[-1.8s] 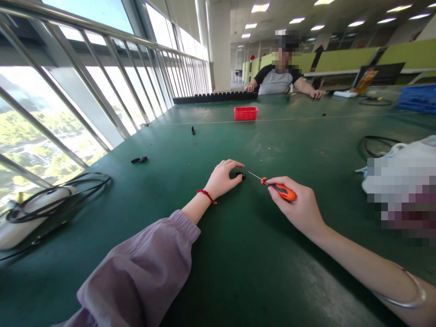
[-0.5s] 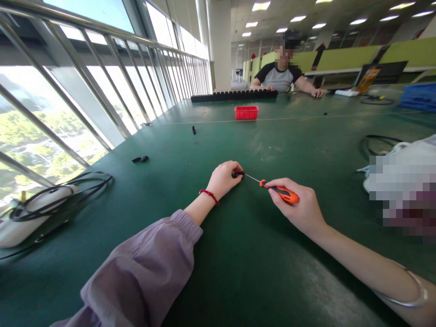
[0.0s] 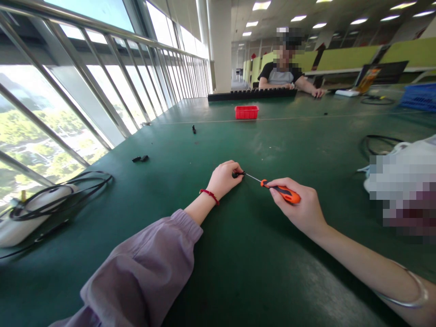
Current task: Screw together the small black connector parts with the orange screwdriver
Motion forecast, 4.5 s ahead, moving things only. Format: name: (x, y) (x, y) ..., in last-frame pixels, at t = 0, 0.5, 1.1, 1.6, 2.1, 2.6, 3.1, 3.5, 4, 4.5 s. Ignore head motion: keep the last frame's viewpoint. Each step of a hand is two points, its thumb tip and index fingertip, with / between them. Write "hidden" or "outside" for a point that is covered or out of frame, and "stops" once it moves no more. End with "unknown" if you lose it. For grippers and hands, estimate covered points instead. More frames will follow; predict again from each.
orange and black screwdriver: (275, 188) (275, 186) (273, 185) (276, 189) (274, 192) (266, 196) (264, 200) (269, 190) (271, 189) (272, 187)
tiny black connector cap: hidden hidden hidden hidden (242, 172) (241, 172) (240, 170) (241, 170) (259, 190) (258, 189)
left hand: (240, 176)/(242, 176) (239, 177)/(242, 177) (241, 178)/(243, 178) (241, 177)/(243, 178) (240, 174)/(241, 169) (239, 171)/(240, 170) (238, 170)/(238, 170) (240, 171)/(240, 170) (261, 194)/(261, 191) (256, 190)/(255, 189)
right hand: (272, 191)/(268, 189) (273, 192)/(276, 174) (272, 194)/(279, 174) (271, 192)/(272, 182) (269, 195)/(263, 193) (263, 204)/(257, 198) (261, 209)/(253, 202) (265, 197)/(259, 193) (264, 196)/(262, 192) (266, 193)/(262, 188)

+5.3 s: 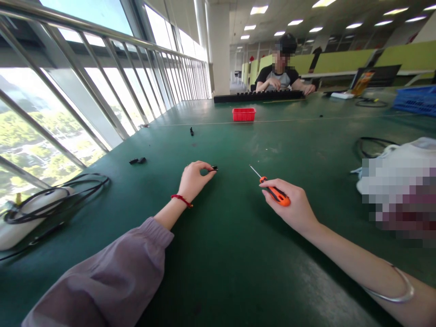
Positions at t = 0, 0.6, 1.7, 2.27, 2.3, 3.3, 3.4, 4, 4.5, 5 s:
orange and black screwdriver: (270, 187) (265, 192) (262, 198) (262, 198) (262, 198) (260, 199) (261, 199) (272, 191) stops
small black connector body: (209, 169) (132, 181) (132, 180) (133, 180) (133, 180) (144, 174) (168, 167) (236, 172) stops
tiny black connector cap: (215, 168) hidden hidden hidden hidden hidden hidden (244, 172) stops
left hand: (214, 172)/(213, 173) (130, 180)/(127, 180) (133, 182)/(130, 180) (133, 182)/(132, 179) (133, 182)/(132, 179) (147, 176)/(147, 173) (171, 170)/(172, 168) (240, 175)/(243, 174) stops
right hand: (265, 193)/(260, 190) (262, 200)/(256, 196) (259, 205)/(252, 201) (258, 205)/(251, 202) (258, 206)/(251, 202) (258, 207)/(250, 204) (257, 207)/(251, 203) (268, 195)/(272, 194) (265, 196)/(267, 194) (264, 196)/(267, 192)

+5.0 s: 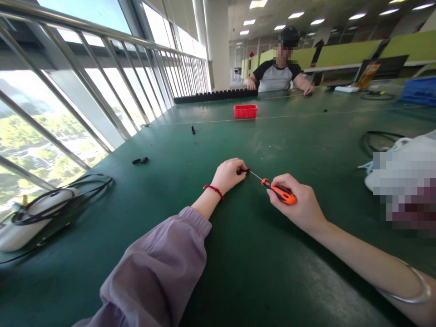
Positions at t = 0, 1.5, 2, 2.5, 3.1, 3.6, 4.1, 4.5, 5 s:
right hand: (269, 193)/(272, 190) (272, 189)/(278, 171) (271, 191)/(282, 167) (274, 190)/(278, 172) (273, 189)/(276, 175) (269, 191)/(277, 173) (272, 190)/(278, 170) (272, 189)/(270, 188) (272, 187)/(271, 184)

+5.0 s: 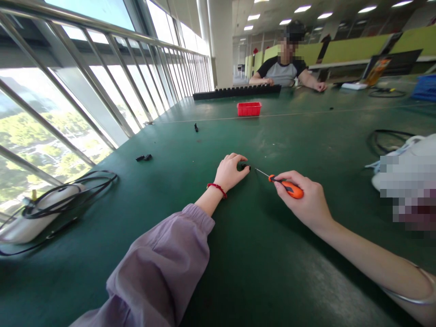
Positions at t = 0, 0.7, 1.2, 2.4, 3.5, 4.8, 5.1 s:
left hand: (247, 167)/(247, 163) (247, 171)/(249, 172) stops
right hand: (276, 184)/(275, 182) (278, 186)/(276, 185) (276, 186)/(281, 171) stops

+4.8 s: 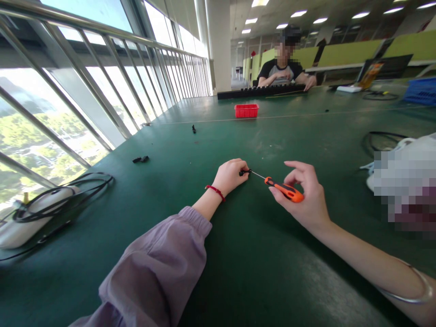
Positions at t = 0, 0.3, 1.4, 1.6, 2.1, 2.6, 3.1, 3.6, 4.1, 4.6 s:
orange and black screwdriver: (279, 186) (279, 185) (279, 184) (276, 185) (272, 186) (271, 187) (271, 187) (271, 179) (264, 188) (277, 176)
small black connector body: (243, 172) (243, 172) (243, 172) (242, 171) (234, 168) (233, 168) (233, 168) (240, 169) (240, 169) (236, 171)
tiny black connector cap: hidden hidden hidden hidden (243, 169) (242, 169) (242, 169) (256, 189) (258, 194) (241, 171)
left hand: (245, 174)/(247, 174) (245, 174)/(247, 174) (246, 174)/(248, 175) (246, 173)/(247, 172) (240, 168)/(239, 167) (240, 168)/(240, 168) (239, 166)/(239, 167) (254, 192)/(255, 188) (257, 198)/(257, 195) (241, 174)/(242, 174)
right hand: (272, 188)/(281, 167) (272, 188)/(280, 171) (275, 185)/(277, 182) (273, 187)/(270, 187) (269, 189)/(266, 187) (268, 191)/(265, 188) (269, 191)/(265, 187) (263, 195)/(263, 183) (262, 197)/(259, 193) (274, 184)/(268, 178)

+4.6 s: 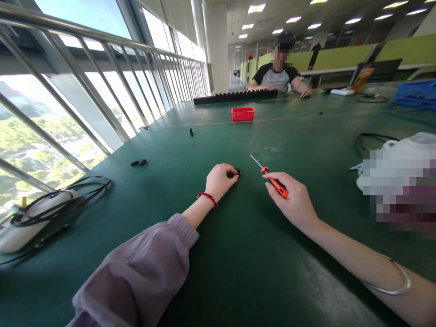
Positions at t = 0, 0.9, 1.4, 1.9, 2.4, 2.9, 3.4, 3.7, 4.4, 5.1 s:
orange and black screwdriver: (270, 177) (267, 181) (265, 183) (264, 184) (263, 184) (262, 186) (274, 183) (272, 189) (275, 185) (276, 186)
small black connector body: (232, 174) (138, 182) (138, 181) (138, 181) (138, 182) (138, 182) (238, 167) (238, 173) (239, 174) (240, 176)
tiny black connector cap: (238, 173) hidden hidden hidden hidden hidden (247, 168) (246, 173) stops
left hand: (237, 176)/(239, 176) (141, 180)/(137, 181) (137, 183)/(135, 180) (137, 184)/(136, 181) (137, 183)/(136, 180) (143, 184)/(142, 181) (243, 173)/(245, 170) (243, 176)/(246, 173) (243, 176)/(246, 176) (243, 178)/(246, 177)
right hand: (268, 185)/(263, 180) (266, 189)/(260, 184) (264, 191)/(257, 186) (263, 192)/(256, 186) (263, 193)/(256, 187) (261, 196)/(255, 188) (271, 190)/(271, 185) (270, 192)/(271, 192) (273, 187)/(274, 187) (272, 188)/(273, 184)

